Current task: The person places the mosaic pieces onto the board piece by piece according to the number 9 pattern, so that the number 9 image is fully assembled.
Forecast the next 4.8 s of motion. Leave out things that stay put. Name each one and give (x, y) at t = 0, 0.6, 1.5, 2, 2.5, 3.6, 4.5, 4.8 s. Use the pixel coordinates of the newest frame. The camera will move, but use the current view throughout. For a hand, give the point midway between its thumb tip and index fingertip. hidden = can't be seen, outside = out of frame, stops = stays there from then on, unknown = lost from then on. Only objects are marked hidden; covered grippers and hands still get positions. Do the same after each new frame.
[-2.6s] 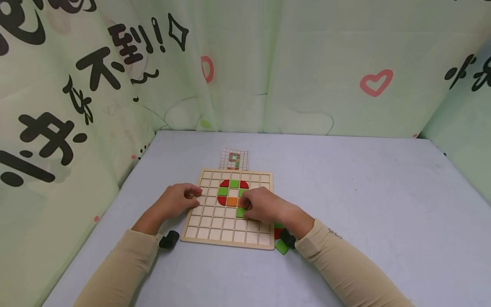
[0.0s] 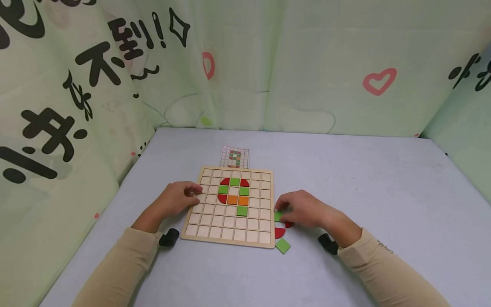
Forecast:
green square tile: (278, 217) (279, 213) (279, 209) (272, 209) (262, 211) (244, 216) (241, 219) (240, 220)
right hand: (284, 214) (284, 211) (284, 207) (277, 207) (267, 208) (248, 212) (246, 218) (246, 219)

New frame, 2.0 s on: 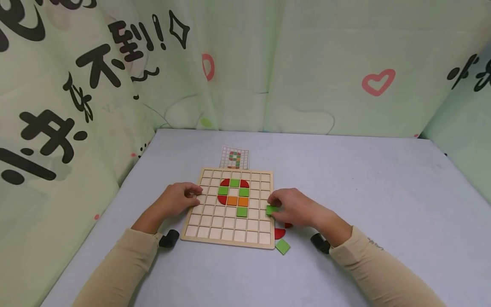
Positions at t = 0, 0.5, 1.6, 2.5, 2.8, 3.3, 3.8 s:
green square tile: (272, 210) (261, 212) (243, 216) (240, 220) stops
right hand: (277, 207) (267, 209) (248, 213) (246, 219) stops

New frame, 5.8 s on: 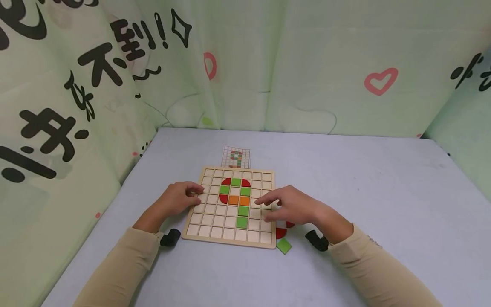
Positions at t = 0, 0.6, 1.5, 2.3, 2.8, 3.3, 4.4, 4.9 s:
red quarter-circle tile: (290, 224) (290, 224) (290, 222) (289, 217) (290, 216) (289, 214) (288, 212) (287, 210)
right hand: (266, 209) (287, 212) (294, 214) (294, 213) (294, 214) (292, 213) (290, 211) (289, 210)

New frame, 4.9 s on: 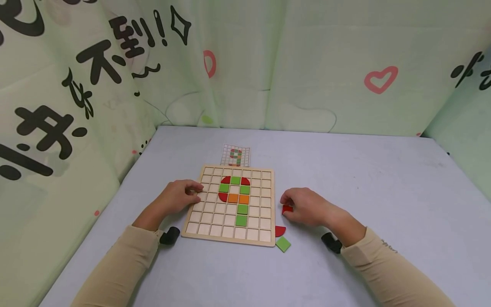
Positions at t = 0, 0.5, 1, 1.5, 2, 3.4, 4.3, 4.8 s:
red quarter-circle tile: (287, 209) (282, 209) (273, 211) (265, 215) (255, 218) (243, 227) (241, 231) (239, 232)
right hand: (289, 208) (284, 207) (277, 210) (269, 213) (257, 217) (245, 226) stops

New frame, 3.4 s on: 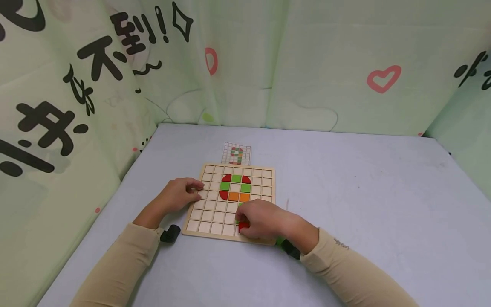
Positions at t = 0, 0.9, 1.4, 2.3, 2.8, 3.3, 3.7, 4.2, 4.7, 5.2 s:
right hand: (246, 225) (245, 227) (245, 227) (247, 226) (248, 225) (249, 222) (254, 214) (261, 206) (274, 211) (282, 227)

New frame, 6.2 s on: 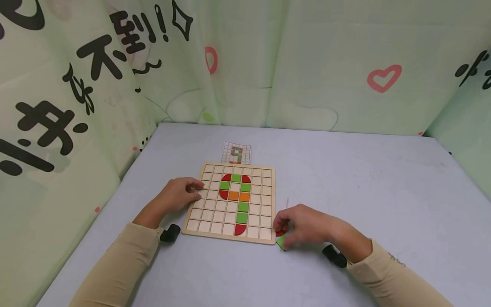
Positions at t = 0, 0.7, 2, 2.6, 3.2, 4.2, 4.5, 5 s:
red quarter-circle tile: (281, 232) (281, 226) (279, 207) stops
green square tile: (282, 242) (281, 234) (280, 214) (280, 214) (281, 214) (280, 211) (279, 212) (273, 209)
right hand: (285, 238) (284, 230) (284, 212) (287, 214) (288, 212) (285, 209) (284, 210) (280, 207)

